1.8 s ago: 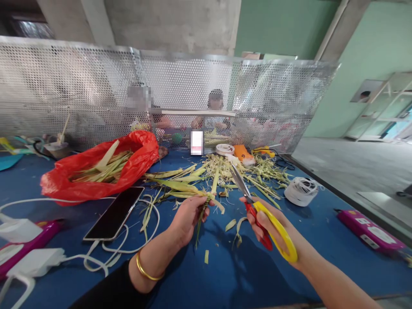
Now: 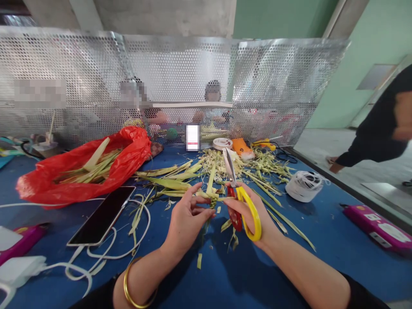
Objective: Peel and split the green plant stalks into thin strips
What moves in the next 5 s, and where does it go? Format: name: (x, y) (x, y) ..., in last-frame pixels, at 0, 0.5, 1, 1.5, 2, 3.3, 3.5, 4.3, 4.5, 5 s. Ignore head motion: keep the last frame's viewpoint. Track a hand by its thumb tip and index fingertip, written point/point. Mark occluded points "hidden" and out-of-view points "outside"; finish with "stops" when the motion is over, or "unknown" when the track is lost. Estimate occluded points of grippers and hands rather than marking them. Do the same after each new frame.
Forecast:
red and yellow handled scissors: (236, 194) (233, 196) (232, 198) (231, 197) (239, 203) (233, 210) (235, 203) (236, 204) (232, 209) (238, 207)
small woven leaf piece: (211, 200) (213, 208) (210, 215) (209, 212) (185, 192) (186, 195) (189, 194) (199, 197) (201, 202) (200, 200)
left hand: (215, 209)/(202, 184) (209, 200)/(205, 191) (218, 210)/(215, 216) (214, 207)/(213, 215) (188, 185)/(188, 190) (194, 187)/(194, 191) (195, 187)/(196, 190) (204, 198)/(201, 199) (206, 202)/(206, 199) (203, 195)/(204, 200)
right hand: (223, 198)/(227, 186) (220, 204)/(224, 190) (218, 208)/(222, 190) (217, 207)/(222, 190) (232, 213)/(229, 189) (227, 220)/(219, 201) (230, 210)/(225, 196) (230, 218)/(225, 193) (230, 223)/(224, 199) (233, 222)/(227, 197)

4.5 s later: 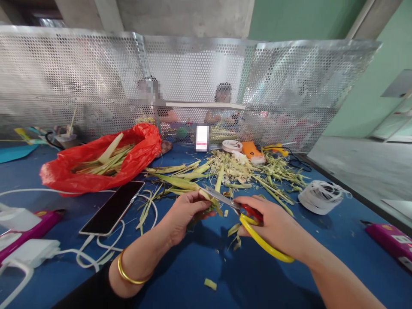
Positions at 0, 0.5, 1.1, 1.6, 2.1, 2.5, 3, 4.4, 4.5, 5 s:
red and yellow handled scissors: (243, 213) (249, 212) (249, 218) (250, 212) (252, 205) (255, 204) stops
small woven leaf piece: (210, 203) (210, 200) (211, 206) (211, 205) (210, 195) (219, 206) (218, 211) (219, 216) stops
left hand: (216, 204)/(215, 201) (213, 196)/(214, 201) (217, 201)/(218, 204) (214, 199)/(214, 205) (212, 202)/(208, 194) (222, 207)/(216, 203) (217, 195)/(214, 202) (221, 200)/(215, 207) (220, 198)/(216, 208) (222, 200)/(212, 216)
right hand: (239, 228)/(233, 202) (243, 227)/(237, 200) (244, 231)/(237, 217) (243, 221)/(237, 204) (261, 206)/(251, 195) (215, 216)/(213, 217) (216, 221)/(220, 231) (219, 225)/(225, 238) (219, 224)/(225, 237) (216, 226)/(221, 237)

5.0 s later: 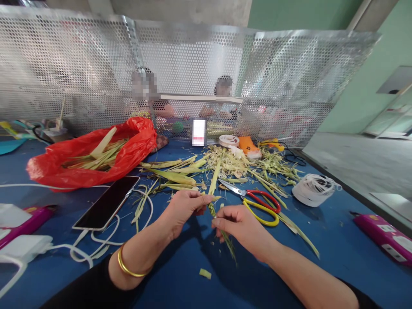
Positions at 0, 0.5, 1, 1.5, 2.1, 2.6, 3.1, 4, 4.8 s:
small woven leaf piece: (212, 210) (215, 205) (214, 204) (214, 203) (213, 203) (196, 189) (216, 202) stops
left hand: (216, 194)/(206, 210) (215, 191)/(212, 201) (221, 201)/(213, 206) (219, 202)/(212, 203) (219, 200)/(212, 205) (207, 187)/(203, 189) (222, 204)/(214, 207) (216, 192)/(219, 197) (210, 186)/(214, 195)
right hand: (210, 219)/(215, 229) (214, 214)/(219, 222) (216, 209)/(218, 217) (219, 207)/(221, 213) (220, 211)/(222, 217) (233, 211)/(236, 220) (214, 217)/(224, 226) (213, 217)/(217, 228) (214, 217)/(219, 230)

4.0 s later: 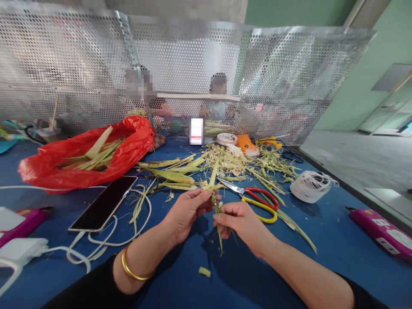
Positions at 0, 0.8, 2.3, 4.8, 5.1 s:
small woven leaf piece: (214, 201) (213, 201) (219, 207) (268, 146) (265, 153)
left hand: (215, 190)/(217, 196) (208, 185)/(212, 193) (230, 211)/(229, 214) (219, 213)/(220, 212) (219, 215)/(221, 214)
right hand: (212, 215)/(216, 226) (213, 215)/(218, 228) (219, 200)/(222, 203) (271, 146)/(276, 152) (271, 181)/(275, 185)

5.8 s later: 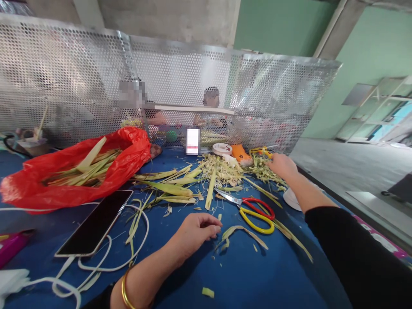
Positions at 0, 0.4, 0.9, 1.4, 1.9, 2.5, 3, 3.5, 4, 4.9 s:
red and yellow handled scissors: (245, 206) (245, 206) (245, 206) (245, 206) (245, 206) (247, 208) (248, 206) (257, 209) stops
long pale green leaf: (211, 189) (211, 189) (211, 189) (211, 189) (211, 189) (211, 189) (217, 178) (221, 183) (240, 189) (215, 201)
curved leaf scrap: (237, 228) (237, 228) (229, 243) (225, 228) hidden hidden hidden hidden hidden hidden
left hand: (221, 229)/(223, 229) (222, 230)/(223, 230) (220, 228)/(221, 227) (212, 212)/(213, 213) (210, 223)/(205, 231) (172, 190)/(176, 189) (210, 192)/(208, 194) (205, 192)/(206, 195) (224, 205)/(222, 208) (215, 198)/(214, 204)
right hand: (269, 165)/(271, 166) (263, 178)/(258, 174) (225, 243)/(222, 224) (228, 227)/(227, 229) (246, 191)/(245, 193) (249, 213)/(254, 213) (249, 212)/(254, 213) (241, 194)/(243, 200) (225, 213)/(227, 213) (222, 214)/(224, 223)

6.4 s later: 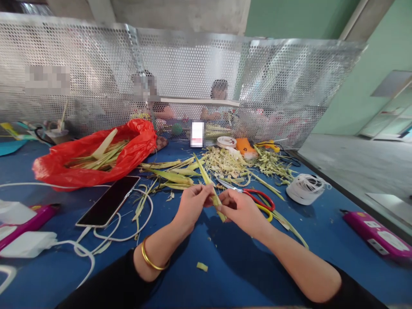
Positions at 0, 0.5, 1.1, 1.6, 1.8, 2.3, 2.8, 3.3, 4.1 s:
long pale green leaf: (209, 185) (215, 186) (228, 191) (261, 170) (235, 188) (225, 210) (218, 202) (202, 188) (183, 187)
small white cloth: (234, 153) (234, 153) (234, 153) (234, 153) (234, 153) (234, 153) (234, 153) (229, 149) (194, 203)
left hand: (215, 186)/(212, 196) (221, 196)/(220, 192) (233, 207)/(232, 206) (226, 204)/(219, 214) (213, 181)/(217, 203) (221, 190)/(219, 189) (213, 196)/(213, 195) (204, 184)/(203, 186) (204, 188)/(204, 191)
right hand: (216, 206)/(219, 204) (216, 201)/(222, 203) (225, 192)/(228, 198) (255, 173)/(255, 177) (232, 188)/(236, 193) (219, 199)/(226, 208) (224, 181)/(224, 190) (229, 144)/(232, 141) (206, 204)/(197, 189)

